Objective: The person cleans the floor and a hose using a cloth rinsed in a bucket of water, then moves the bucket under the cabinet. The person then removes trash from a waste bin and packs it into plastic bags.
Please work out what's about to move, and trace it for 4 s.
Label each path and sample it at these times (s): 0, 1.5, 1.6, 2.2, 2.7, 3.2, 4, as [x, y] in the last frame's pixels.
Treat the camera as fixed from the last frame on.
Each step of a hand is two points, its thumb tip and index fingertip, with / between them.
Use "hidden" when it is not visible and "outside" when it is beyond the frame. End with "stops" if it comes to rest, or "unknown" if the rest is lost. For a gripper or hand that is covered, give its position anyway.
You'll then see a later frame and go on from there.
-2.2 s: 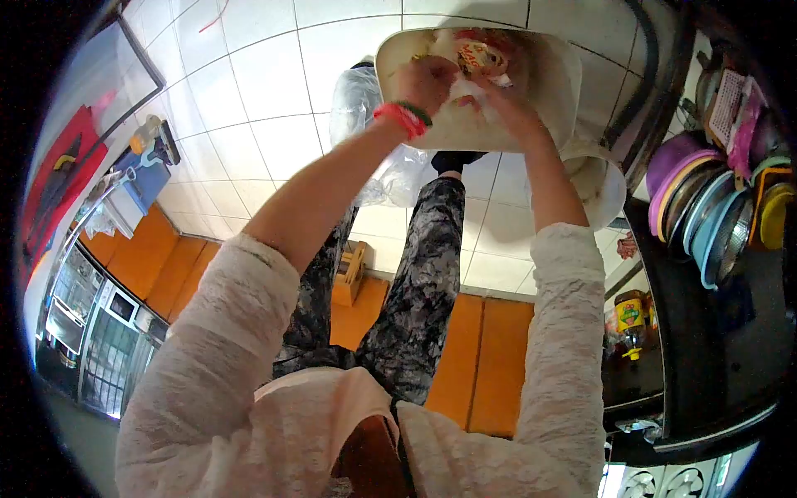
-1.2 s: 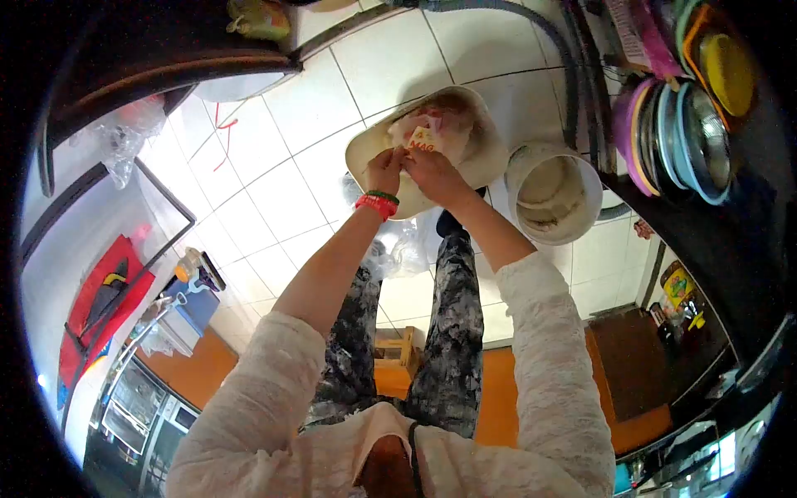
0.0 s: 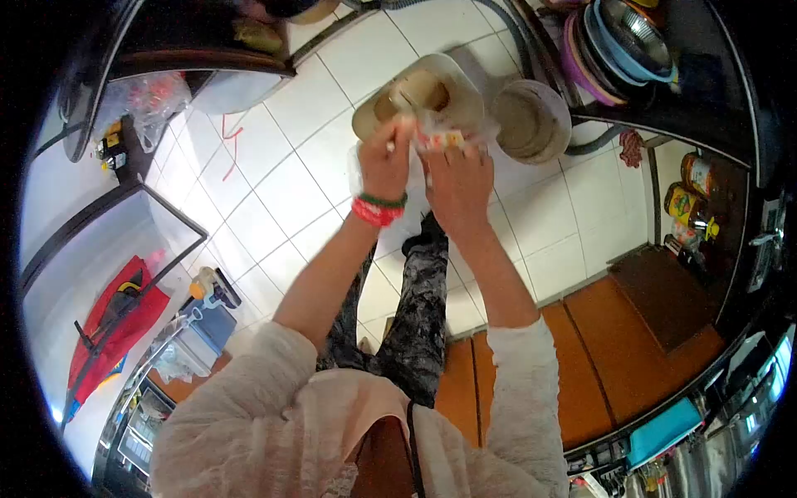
red-printed plastic bag of trash: [438, 134] [421, 115] [426, 110] [456, 117] [446, 115] stops
left hand: [409, 125]/[414, 125] [412, 84]/[407, 85] [400, 98]/[397, 92] [447, 116]/[444, 114] [456, 90]/[451, 94] [453, 73]/[460, 84] [425, 141]/[442, 132]
right hand: [429, 160]/[433, 152] [511, 101]/[506, 131] [513, 90]/[510, 121] [485, 115]/[493, 116] [444, 113]/[451, 97] [458, 115]/[460, 105] [458, 124]/[463, 105]

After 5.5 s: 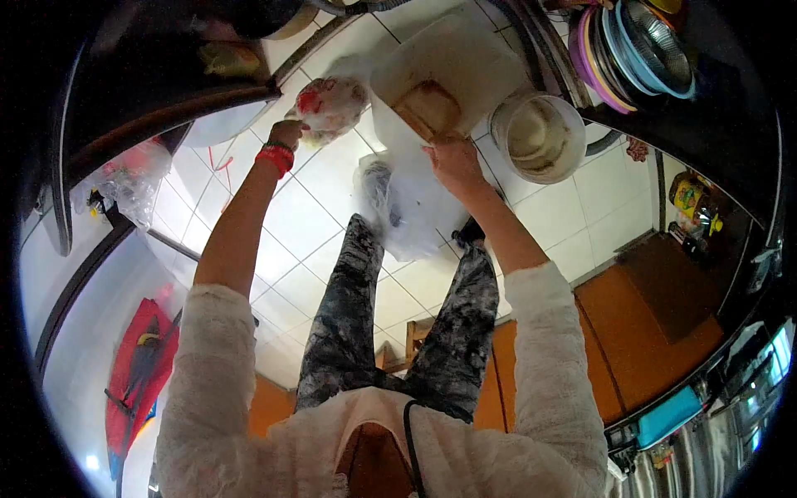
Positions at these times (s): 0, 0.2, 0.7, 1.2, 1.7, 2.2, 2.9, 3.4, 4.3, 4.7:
red-printed plastic bag of trash: [330, 106] [354, 108] [415, 118] [447, 140] [457, 189] [458, 174] [457, 156] [458, 164] stops
white rectangular waste bin: [446, 85] [506, 96] [700, 246] [662, 318] [661, 271] [670, 259] [663, 251] [700, 201] [678, 199] [595, 202]
left hand: [301, 131]/[307, 132] [331, 133]/[336, 132] [392, 149]/[401, 139] [432, 188]/[437, 174] [450, 222]/[452, 217] [442, 215]/[444, 210] [513, 198]/[500, 184] [673, 204]/[669, 204] [655, 216]/[643, 205] [469, 266]/[466, 266]
right hand: [428, 150]/[433, 143] [473, 179]/[480, 174] [640, 298]/[648, 295] [672, 318]/[677, 316] [681, 279]/[682, 274] [678, 268]/[680, 261] [690, 244]/[687, 242] [722, 160]/[715, 152] [711, 186]/[713, 176] [612, 210]/[621, 207]

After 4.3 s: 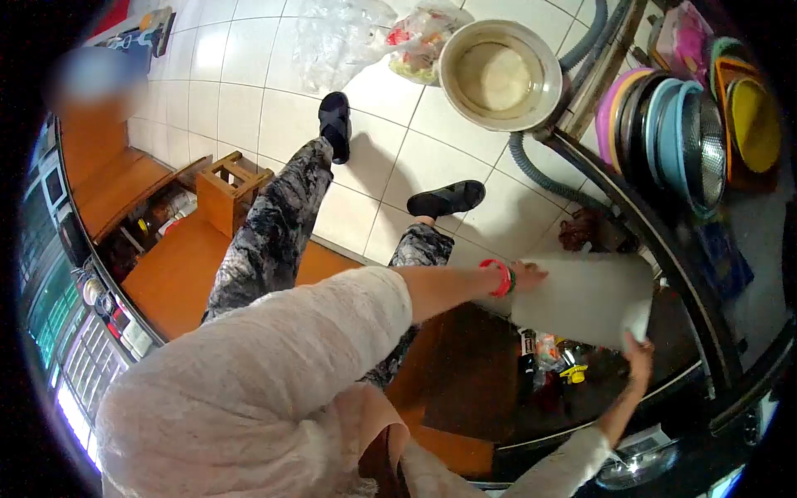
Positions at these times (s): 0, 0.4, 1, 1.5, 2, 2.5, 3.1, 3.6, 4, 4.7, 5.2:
red-printed plastic bag of trash: [421, 44] [421, 44] [413, 38] [417, 45] [406, 32] outside [299, 40] [297, 60] [331, 34] [404, 29] [448, 62]
white rectangular waste bin: [583, 299] [308, 104] stops
large clear plastic bag: [341, 42] [341, 42] [341, 42] [323, 17] outside [276, 22] [242, 32] outside outside outside outside
left hand: [540, 289]/[538, 269] [319, 118]/[318, 120] [305, 95]/[291, 97] [290, 41]/[282, 43] [255, 8]/outside [256, 6]/[267, 14] outside [227, 15]/outside [279, 18]/outside [256, 67]/[257, 40] [268, 7]/[262, 11]
right hand: [626, 332]/[632, 329] [504, 234]/[515, 246] [397, 28]/[425, 25] [401, 38]/[413, 22] [365, 31]/outside unknown

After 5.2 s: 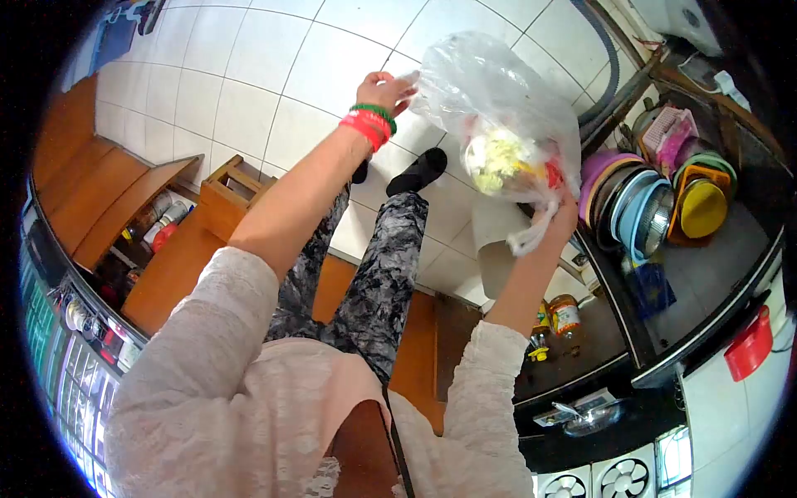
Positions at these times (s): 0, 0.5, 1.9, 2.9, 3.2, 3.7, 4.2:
red-printed plastic bag of trash: [513, 159] [528, 201] [523, 266] [518, 185] [517, 232] [513, 243] [526, 206]
large clear plastic bag: [492, 90] [522, 98] [538, 148] [541, 120] [557, 122] [541, 122] [508, 181]
left hand: [409, 79]/[398, 78] [458, 62]/[491, 48] [502, 126]/[562, 119] [552, 257]/[576, 260] [445, 184]/[436, 163] [462, 182]/[455, 174] [440, 171]/[437, 173]
right hand: [562, 182]/[556, 175] [562, 204]/[564, 189] [521, 315]/[539, 261] [536, 245]/[553, 220] [550, 253]/[560, 232] [560, 254]/[566, 236] [565, 222]/[567, 215]

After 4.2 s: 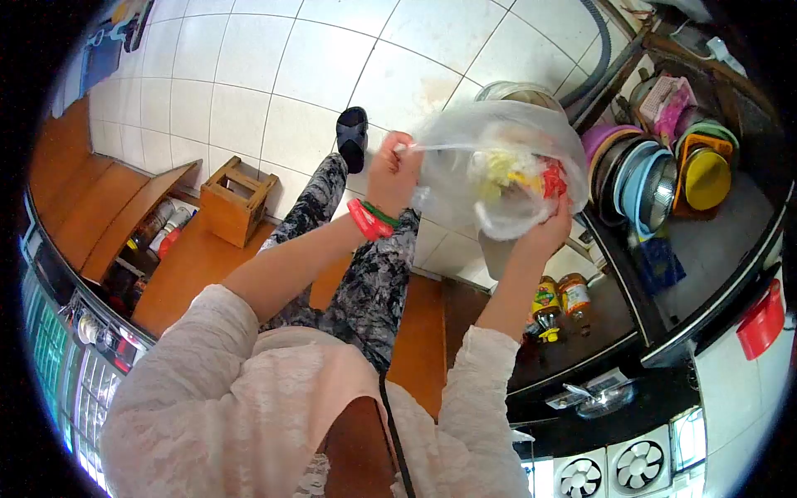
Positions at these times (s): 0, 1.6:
red-printed plastic bag of trash: [517, 181] [353, 78]
large clear plastic bag: [492, 156] [330, 78]
left hand: [418, 150]/[416, 153] [256, 73]/[261, 73]
right hand: [558, 194]/[560, 188] [431, 212]/[429, 205]

